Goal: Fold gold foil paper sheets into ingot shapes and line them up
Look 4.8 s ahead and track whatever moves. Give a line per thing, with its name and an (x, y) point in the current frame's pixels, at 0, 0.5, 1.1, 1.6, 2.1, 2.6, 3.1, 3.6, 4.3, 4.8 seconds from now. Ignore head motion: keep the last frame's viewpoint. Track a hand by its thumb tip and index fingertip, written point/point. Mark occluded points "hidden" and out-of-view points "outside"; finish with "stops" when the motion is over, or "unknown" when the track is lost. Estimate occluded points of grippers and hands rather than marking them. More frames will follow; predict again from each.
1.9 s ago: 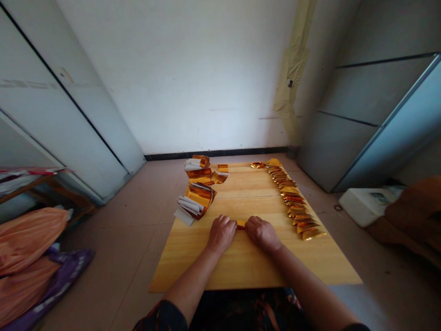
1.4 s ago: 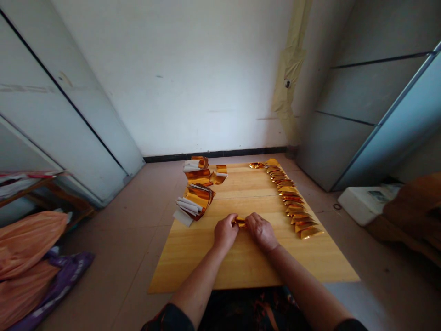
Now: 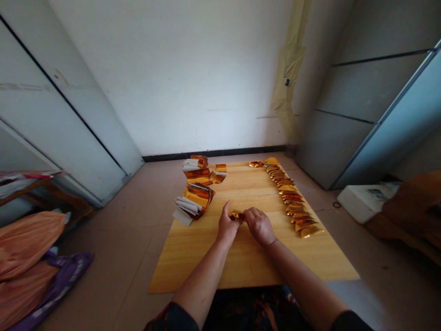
folded gold foil ingot: (237, 216) (237, 214) (237, 208) (238, 205) (239, 199) (240, 195) (260, 169) stops
left hand: (244, 218)/(229, 201) (244, 217)/(229, 200) (242, 209)/(225, 199) (242, 205)/(227, 196) (245, 201)/(228, 192) (242, 202)/(226, 192) (233, 214)/(227, 199) stops
right hand: (247, 215)/(245, 219) (247, 212)/(245, 216) (250, 212)/(250, 212) (251, 208)/(251, 211) (253, 203)/(251, 206) (254, 196)/(253, 199) (268, 171)/(268, 173) (267, 169)/(268, 169) (252, 176)/(255, 175) (253, 176)/(256, 175)

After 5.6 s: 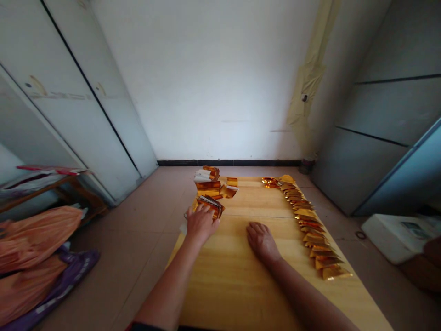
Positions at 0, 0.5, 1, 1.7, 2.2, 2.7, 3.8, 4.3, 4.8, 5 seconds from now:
gold foil sheet with gray back: hidden (202, 220) (200, 221) (255, 235) (251, 246) (252, 243) (251, 235) stops
left hand: (218, 222)/(218, 218) (215, 238)/(210, 233) (209, 228)/(212, 232) (242, 240)/(241, 240) (239, 256)/(246, 246) (238, 258)/(248, 251) (245, 234)/(243, 221) stops
right hand: (250, 234)/(246, 229) (250, 234)/(246, 230) (249, 234)/(246, 230) (264, 231)/(256, 225) (256, 230)/(259, 221) (255, 232)/(257, 225) (259, 232)/(256, 224) stops

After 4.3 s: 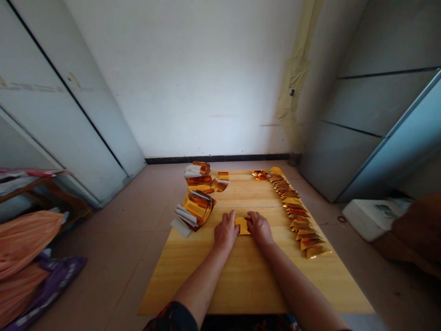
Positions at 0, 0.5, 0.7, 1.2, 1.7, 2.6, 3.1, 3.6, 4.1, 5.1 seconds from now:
left hand: (237, 226)/(234, 212) (237, 224)/(233, 214) (238, 223)/(233, 215) (238, 223)/(233, 215) (240, 222)/(239, 224) (235, 232)/(241, 224) (228, 232)/(241, 225) (234, 232)/(241, 224) (237, 234)/(240, 223) (238, 216)/(235, 219)
right hand: (250, 220)/(247, 215) (252, 220)/(247, 216) (252, 220)/(247, 217) (250, 222)/(246, 218) (247, 225)/(248, 225) (247, 233)/(248, 228) (256, 230)/(250, 230) (246, 233)/(249, 228) (251, 238)/(251, 232) (251, 220)/(253, 222)

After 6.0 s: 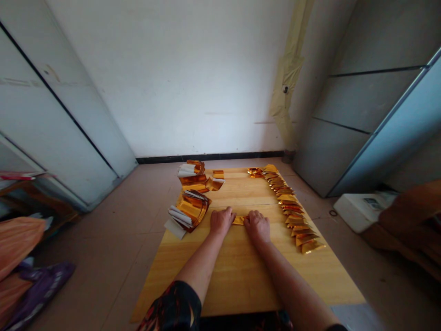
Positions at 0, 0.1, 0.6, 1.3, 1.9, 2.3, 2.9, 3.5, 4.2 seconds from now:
left hand: (234, 214)/(230, 215) (233, 214)/(230, 215) (234, 215)/(232, 213) (235, 222)/(232, 218) (230, 222)/(232, 220) (227, 222)/(233, 220) (230, 224)/(232, 217) (230, 225)/(232, 225) (231, 230)/(231, 232)
right hand: (248, 218)/(249, 220) (247, 218)/(249, 219) (246, 218)/(246, 219) (241, 221)/(246, 220) (252, 222)/(246, 221) (251, 219)/(246, 213) (252, 221)/(246, 215) (252, 226)/(244, 214) (249, 228)/(246, 228)

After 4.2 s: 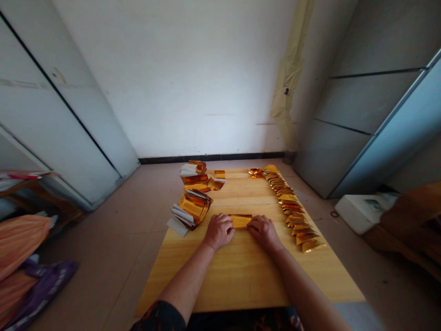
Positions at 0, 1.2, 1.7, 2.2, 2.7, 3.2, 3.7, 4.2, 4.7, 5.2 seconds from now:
left hand: (232, 229)/(233, 230) (236, 233)/(236, 220) (235, 229)/(235, 219) (233, 225)/(234, 219) (235, 226)/(237, 220) (234, 226)/(235, 227) (234, 229)/(237, 227) (233, 229)/(236, 229) (233, 232)/(240, 225) (235, 231)/(240, 227)
right hand: (250, 227)/(247, 227) (251, 231)/(247, 227) (251, 230)/(247, 225) (255, 230)/(250, 228) (250, 227)/(248, 226) (244, 229)/(245, 231) (248, 227)/(245, 230) (246, 223)/(246, 226) (247, 223)/(247, 225) (250, 222)/(249, 218)

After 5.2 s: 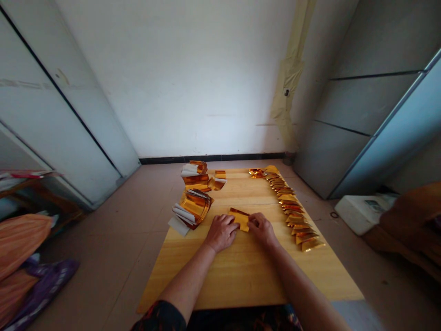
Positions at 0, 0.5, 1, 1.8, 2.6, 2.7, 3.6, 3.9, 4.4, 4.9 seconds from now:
left hand: (235, 231)/(241, 227) (236, 230)/(241, 227) (232, 232)/(236, 231) (233, 228)/(235, 227) (235, 226)/(234, 228) (232, 225)/(234, 228) (231, 219)/(228, 219) (230, 219)/(227, 218) (234, 221)/(235, 225) (232, 228)/(235, 226)
right hand: (251, 221)/(249, 218) (252, 218)/(249, 221) (247, 226)/(245, 222) (245, 231)/(243, 229) (247, 226)/(246, 228) (248, 223)/(247, 227) (246, 216)/(249, 219) (247, 217)/(250, 218) (247, 220)/(245, 222) (240, 221)/(246, 219)

